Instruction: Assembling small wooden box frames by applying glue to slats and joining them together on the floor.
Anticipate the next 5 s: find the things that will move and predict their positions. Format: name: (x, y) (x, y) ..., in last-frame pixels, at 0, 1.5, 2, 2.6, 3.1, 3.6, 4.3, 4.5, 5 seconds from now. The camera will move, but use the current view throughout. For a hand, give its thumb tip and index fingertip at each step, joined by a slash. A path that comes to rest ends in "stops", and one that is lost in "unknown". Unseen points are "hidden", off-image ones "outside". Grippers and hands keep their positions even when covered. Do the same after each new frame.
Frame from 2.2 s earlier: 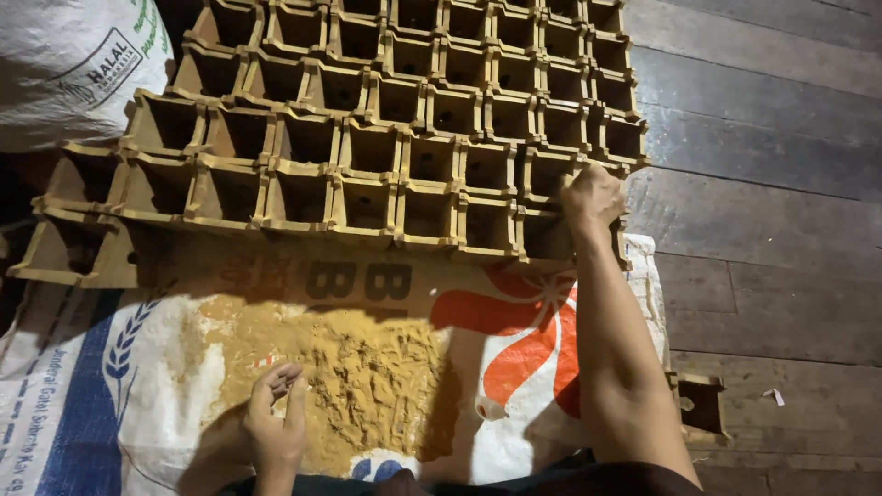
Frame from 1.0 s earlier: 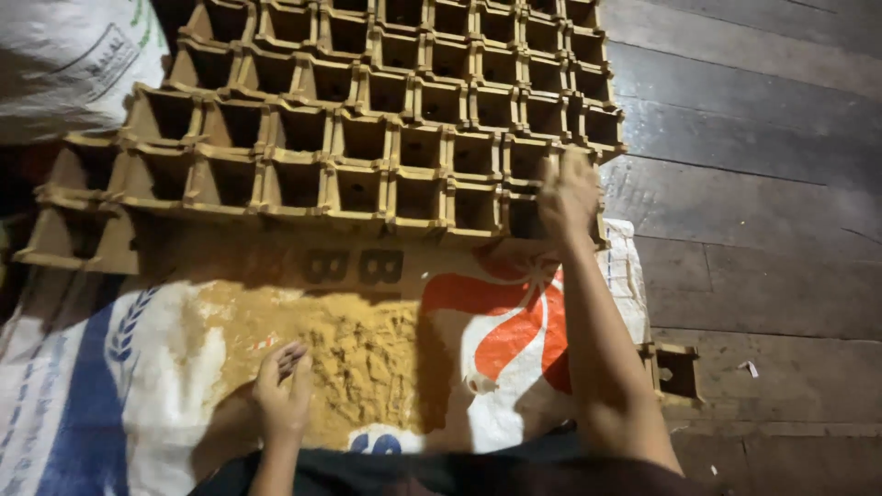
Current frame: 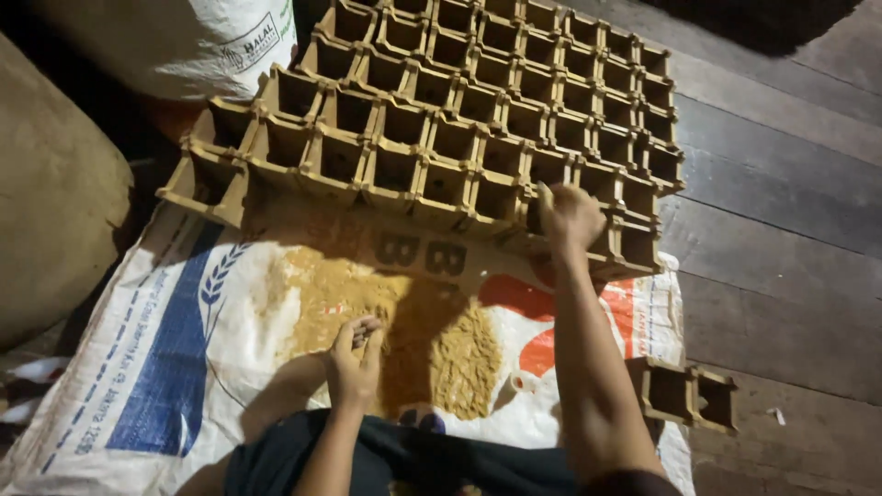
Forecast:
square wooden box frame: (204, 183) (204, 183) (204, 183) (209, 189) (348, 175) (600, 150) (562, 177) stops
square wooden box frame: (502, 157) (630, 349) (605, 361) (596, 375) stops
square wooden box frame: (549, 168) (674, 301) (632, 325) (626, 330) stops
left hand: (381, 331)/(372, 320) (373, 332)/(370, 319) (374, 332)/(372, 318) (372, 350)/(374, 339) (382, 341)/(377, 326) (377, 335)/(372, 321) (377, 334)/(370, 322) stops
right hand: (538, 187)/(549, 193) (633, 322)/(647, 333) (620, 349)/(623, 341) (251, 223)/(211, 186) (360, 216)/(373, 229) (601, 175)/(597, 174) (553, 199)/(557, 187) (629, 182)/(612, 203) (648, 233)/(639, 220)

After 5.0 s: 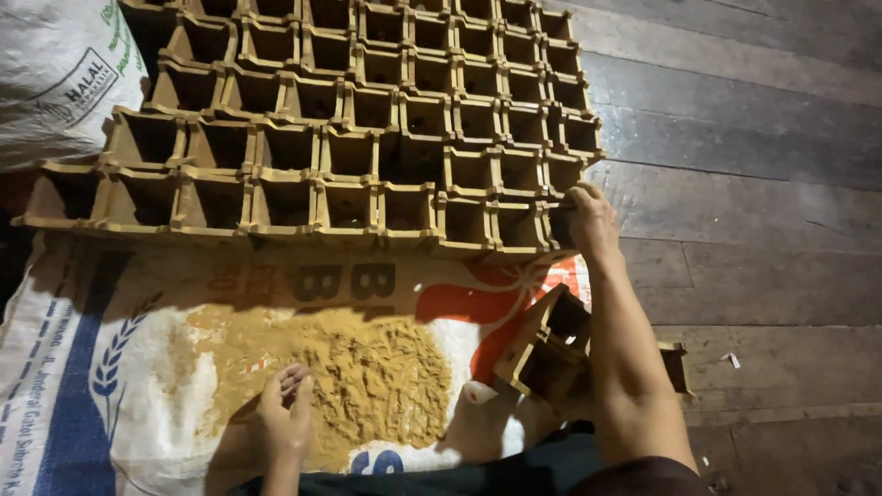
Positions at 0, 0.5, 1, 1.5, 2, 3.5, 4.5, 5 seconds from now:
square wooden box frame: (346, 207) (346, 207) (346, 207) (346, 207) (346, 207) (346, 207) (346, 207) (372, 186)
square wooden box frame: (407, 211) (407, 211) (407, 211) (407, 211) (407, 211) (409, 206) (432, 226) (434, 225)
square wooden box frame: (464, 222) (464, 222) (464, 222) (464, 222) (477, 225) (485, 221) stops
square wooden box frame: (517, 227) (517, 227) (514, 223) (550, 222) stops
square wooden box frame: (562, 226) (589, 226) (601, 223) stops
square wooden box frame: (520, 172) (520, 172) (521, 169) (548, 173) stops
square wooden box frame: (564, 175) (588, 177) stops
right hand: (577, 208)/(566, 196) (606, 203)/(593, 206) (537, 208)/(515, 192) (575, 216)/(548, 198) (500, 202)/(478, 193) (426, 232)/(409, 216) (406, 235)/(408, 208) (394, 215)/(390, 212)

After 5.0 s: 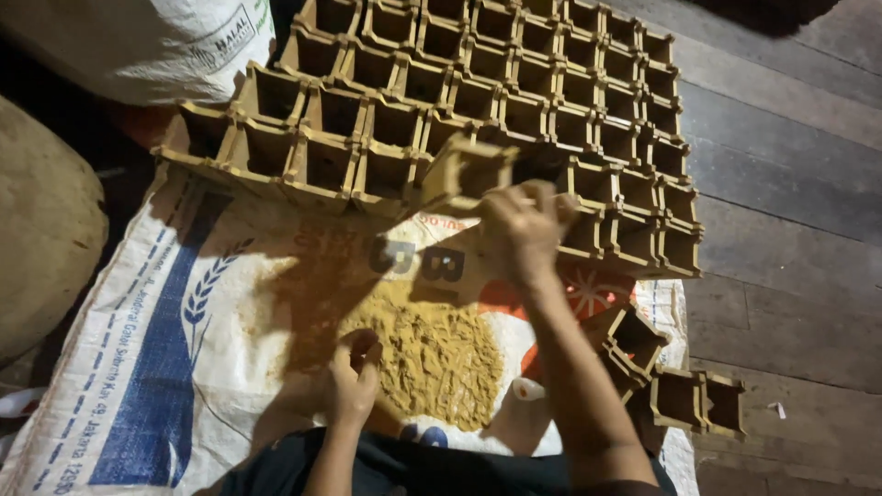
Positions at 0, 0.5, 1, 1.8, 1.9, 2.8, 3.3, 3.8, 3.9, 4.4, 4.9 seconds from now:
square wooden box frame: (475, 175) (552, 144) (523, 170) stops
square wooden box frame: (679, 249) (679, 249) (679, 249) (679, 249) (679, 249) (660, 247) stops
square wooden box frame: (635, 192) (635, 192) (635, 192) (630, 185) (631, 188) (618, 188) stops
square wooden box frame: (678, 204) (678, 204) (678, 204) (678, 204) (678, 204) (660, 199) stops
left hand: (376, 347)/(373, 336) (377, 346)/(373, 333) (375, 346)/(371, 333) (375, 348)/(371, 334) (376, 349)/(372, 334) (375, 350)/(371, 335) (375, 348)/(370, 334) (380, 351)/(376, 336) (380, 349)/(374, 334) (404, 351)/(391, 338) (384, 375)/(375, 362)
right hand: (486, 207)/(486, 202) (552, 163)/(556, 167) (595, 226)/(578, 185) (648, 239)/(628, 192) (627, 220)/(621, 206) (660, 229)/(663, 217) (590, 197)/(593, 168) (500, 222)/(510, 184) (492, 233)/(500, 197) (322, 257)/(319, 225) (201, 171)/(199, 167)

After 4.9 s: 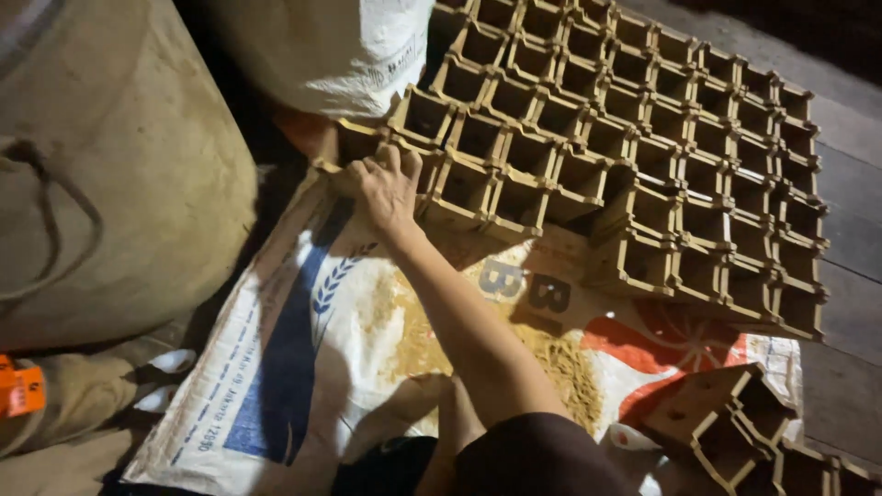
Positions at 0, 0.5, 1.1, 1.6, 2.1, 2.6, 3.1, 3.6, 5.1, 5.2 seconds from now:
square wooden box frame: (351, 149) (614, 244) (565, 228) (596, 245) stops
square wooden box frame: (418, 172) (418, 172) (418, 172) (418, 172) (418, 172) (418, 172) (418, 172) (401, 181) (436, 181) (436, 181)
square wooden box frame: (463, 189) (463, 189) (463, 189) (463, 189) (463, 189) (463, 189) (464, 188) hidden (490, 200) (490, 200)
square wooden box frame: (518, 205) (518, 205) (518, 205) (518, 205) (509, 206) (534, 226) (546, 225) stops
square wooden box frame: (422, 117) (422, 117) (422, 117) (422, 117) (422, 117) (422, 117) (422, 117) (418, 118) (452, 134) (452, 134)
square wooden box frame: (475, 138) (475, 138) (475, 138) (475, 138) (475, 138) (475, 138) (485, 140) hidden (505, 151) (505, 151)
square wooden box frame: (529, 156) (529, 156) (529, 156) (529, 156) (527, 155) (548, 170) stops
square wooden box frame: (580, 178) (580, 178) (580, 178) (602, 193) stops
left hand: (471, 395)/(460, 381) (492, 383)/(490, 370) (488, 384)/(474, 360) (497, 381)/(489, 366) (495, 377)/(483, 360) (502, 379)/(494, 378) (499, 384)/(491, 371) stops
right hand: (355, 179)/(355, 175) (598, 282)/(603, 274) (588, 226)/(589, 193) (609, 221)/(599, 218) (532, 181)/(519, 182) (552, 205)/(542, 196) (492, 175)/(473, 171) (417, 165)/(414, 127) (493, 223)/(532, 190) (502, 242)/(532, 197)

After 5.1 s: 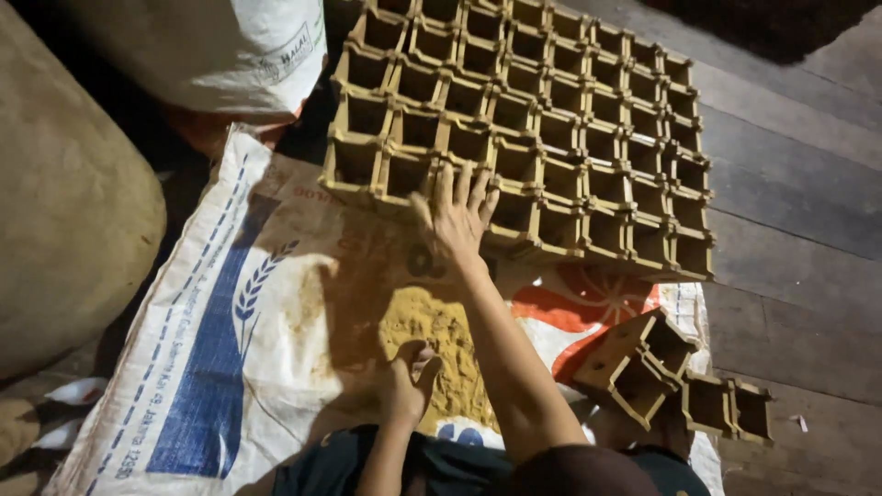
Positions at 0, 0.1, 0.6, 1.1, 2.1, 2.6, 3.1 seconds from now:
right hand: (415, 200)/(450, 165) (426, 218)/(450, 171) (378, 159)/(399, 122) (426, 160)/(412, 154) (390, 252)/(393, 182) (406, 203)/(390, 190) (404, 210)/(390, 188)

